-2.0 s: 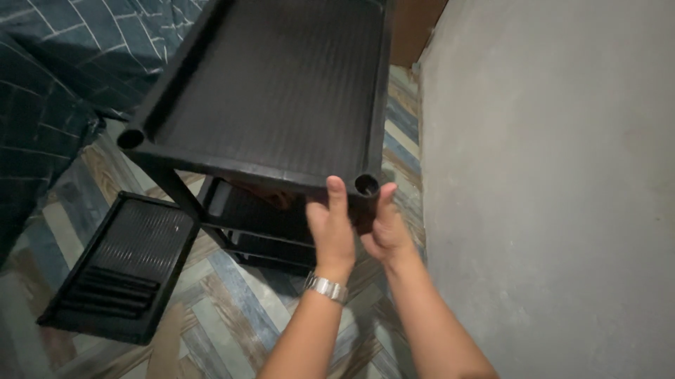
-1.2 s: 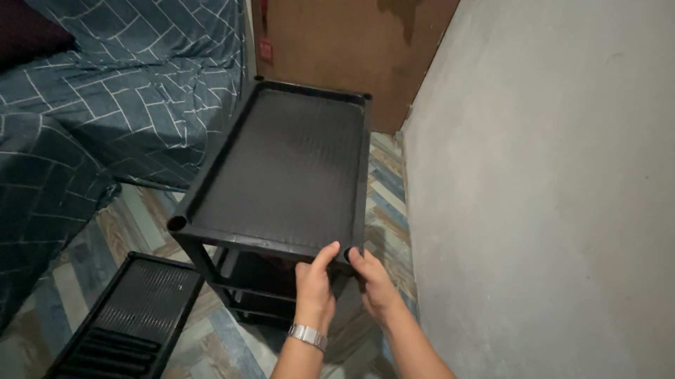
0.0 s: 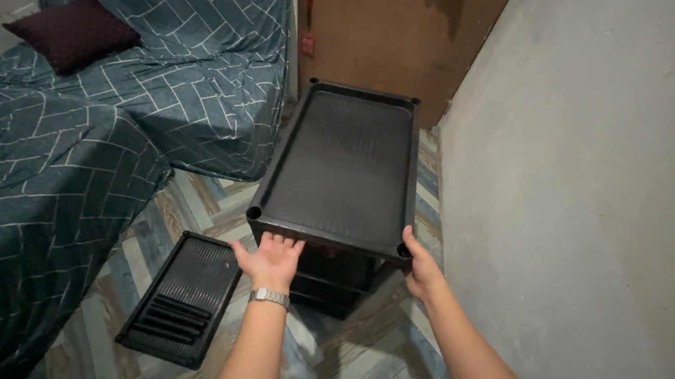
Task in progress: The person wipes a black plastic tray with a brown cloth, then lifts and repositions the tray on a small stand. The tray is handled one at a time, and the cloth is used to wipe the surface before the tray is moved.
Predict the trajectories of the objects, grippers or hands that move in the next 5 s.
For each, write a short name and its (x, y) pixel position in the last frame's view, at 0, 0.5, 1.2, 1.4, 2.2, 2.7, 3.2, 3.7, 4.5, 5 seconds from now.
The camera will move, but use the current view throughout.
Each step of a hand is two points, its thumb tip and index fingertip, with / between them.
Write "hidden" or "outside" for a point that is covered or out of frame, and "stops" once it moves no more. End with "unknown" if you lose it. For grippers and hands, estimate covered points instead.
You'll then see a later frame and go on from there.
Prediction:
black ribbed plastic tray: (347, 161) (348, 162) (354, 158) (356, 153) (368, 171) (361, 184) (351, 193) (343, 194) (332, 197) (334, 201)
black plastic tiered rack: (329, 282) (329, 282) (329, 282) (329, 282) (368, 273) (373, 307) (388, 284) (392, 260) (378, 261) (368, 267)
black plastic tube post: hidden (391, 271) (391, 271) (391, 271) (375, 295) (332, 315) (320, 324) hidden hidden hidden
left hand: (227, 239)/(276, 223) (238, 221)/(283, 199) (331, 211)/(336, 204) (333, 209)/(336, 203) (332, 223)/(325, 216) (290, 204)/(287, 204) (276, 210)/(278, 210) (262, 211)/(267, 211) (241, 193)/(247, 203) (239, 191)/(236, 202)
right hand: (410, 228)/(390, 232) (417, 217)/(393, 222) (441, 206)/(412, 216) (447, 185)/(411, 198) (408, 227)/(401, 226) (375, 254)/(373, 254) (450, 195)/(442, 199) (450, 180)/(462, 172) (447, 186)/(449, 195) (447, 196)/(459, 214)

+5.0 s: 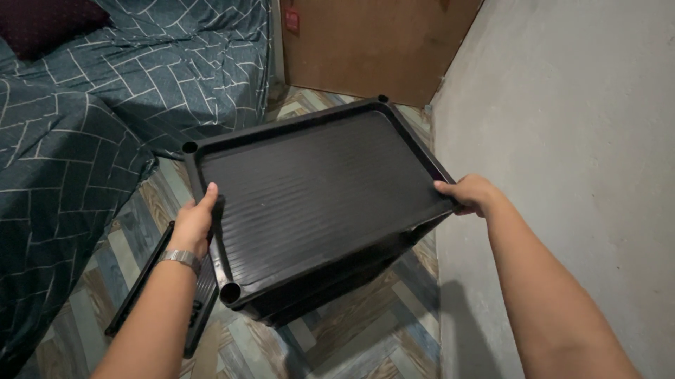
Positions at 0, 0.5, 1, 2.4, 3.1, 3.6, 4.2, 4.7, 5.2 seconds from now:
black ribbed plastic tray: (316, 192) (312, 195) (302, 192) (306, 196) (311, 196) (321, 198) stops
black plastic tiered rack: (332, 282) (327, 282) (287, 297) (380, 271) (384, 270) (334, 287) (327, 286) stops
left hand: (214, 185)/(214, 196) (243, 188)/(198, 179) (411, 236)/(409, 214) (411, 229)/(409, 224) (415, 239)/(407, 227) (222, 167)/(191, 162) (201, 148)/(200, 163) (202, 150)/(202, 165) (207, 168)/(219, 185)
right hand: (436, 183)/(449, 201) (435, 187)/(449, 203) (434, 182)/(435, 193) (421, 223)/(425, 210) (424, 188)/(426, 193) (429, 189)/(432, 194) (435, 189)/(435, 193) stops

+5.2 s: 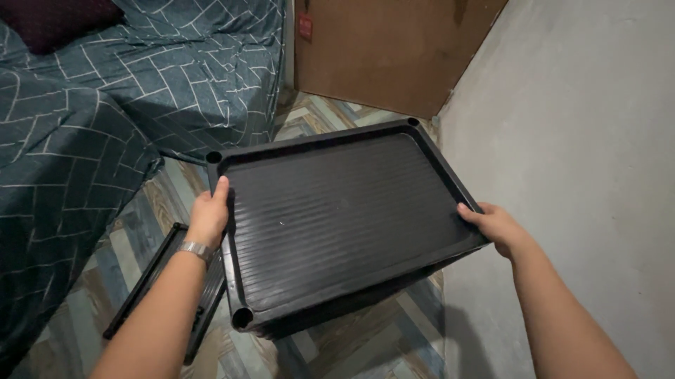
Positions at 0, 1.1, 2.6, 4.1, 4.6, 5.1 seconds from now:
black ribbed plastic tray: (341, 216) (342, 213) (350, 232) (349, 234) (347, 239) (343, 235)
black plastic tiered rack: (343, 305) (341, 311) (309, 343) stops
left hand: (224, 178)/(234, 195) (222, 171)/(228, 185) (236, 211)/(245, 221) (226, 178)/(226, 199) (235, 163)/(232, 181) (222, 161)/(227, 179)
right hand: (460, 206)/(460, 214) (466, 213)/(466, 225) (477, 216)/(476, 226) (472, 231)/(473, 241) (466, 189)/(454, 199) (472, 204)/(454, 211)

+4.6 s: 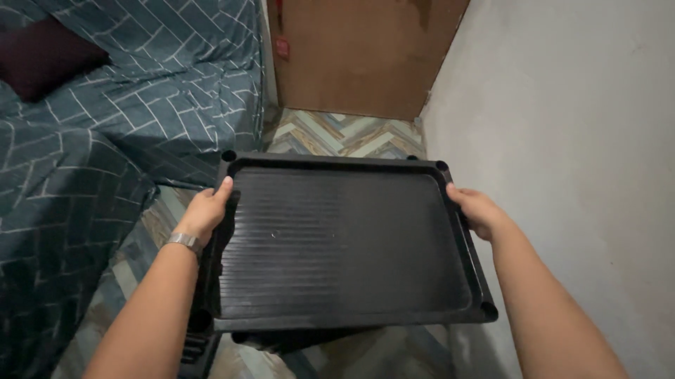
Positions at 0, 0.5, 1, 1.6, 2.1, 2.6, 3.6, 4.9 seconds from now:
black ribbed plastic tray: (340, 242) (335, 238) (333, 236) (330, 253) (305, 260) (226, 271) (49, 281) (21, 303)
left hand: (228, 179)/(227, 196) (216, 178)/(223, 195) (202, 172)/(215, 188) (176, 194)/(193, 207) (117, 260)/(146, 259) (11, 300)/(52, 297) outside outside
right hand: (448, 186)/(440, 197) (453, 199)/(439, 207) (462, 199)/(448, 207) (471, 214)/(453, 220) (461, 203)/(440, 209) (368, 195)/(364, 200) (232, 211)/(243, 203) (193, 208)/(203, 193)

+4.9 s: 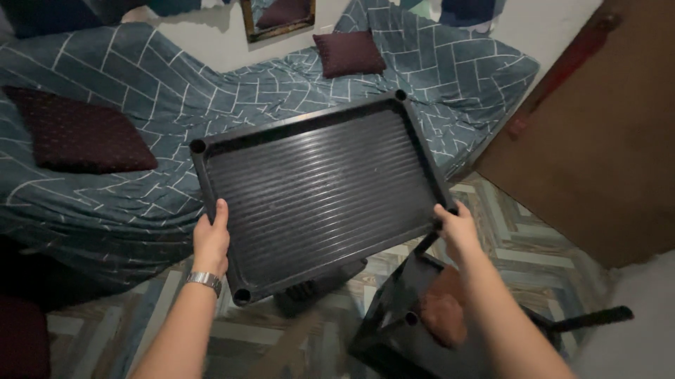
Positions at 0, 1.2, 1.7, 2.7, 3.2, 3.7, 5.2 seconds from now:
black ribbed plastic tray: (320, 194) (309, 214) (313, 242) (311, 272) (311, 274) (309, 275) (316, 274)
left hand: (221, 200)/(228, 203) (240, 245)/(241, 238) (262, 275)/(255, 266) (274, 298)/(267, 293) (275, 300)/(267, 295) (275, 299)/(263, 295) (315, 287)/(300, 277)
right hand: (438, 207)/(446, 199) (345, 253)/(359, 244) (343, 269)/(353, 262) (338, 290)/(341, 287) (336, 291)/(340, 288) (334, 295)/(344, 293) (359, 288)/(375, 281)

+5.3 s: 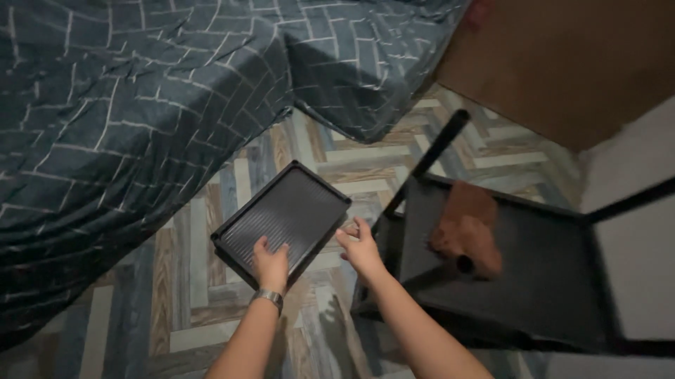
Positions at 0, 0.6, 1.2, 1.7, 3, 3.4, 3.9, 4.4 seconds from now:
black plastic tube post: (443, 273) (443, 273) (443, 273) (444, 289) (439, 247) (434, 248) (441, 246) (444, 246)
left hand: (285, 245)/(265, 237) (333, 248)/(309, 230) (404, 282)/(403, 245) (454, 275)/(433, 267) (445, 223)/(428, 238) (437, 235)/(429, 239) (449, 232)/(435, 240) (447, 222)/(433, 235)
right hand: (339, 232)/(355, 219) (381, 225)/(397, 197) (453, 250)/(458, 230) (459, 263)/(459, 244) (446, 335)/(453, 298) (457, 347)/(455, 297) stops

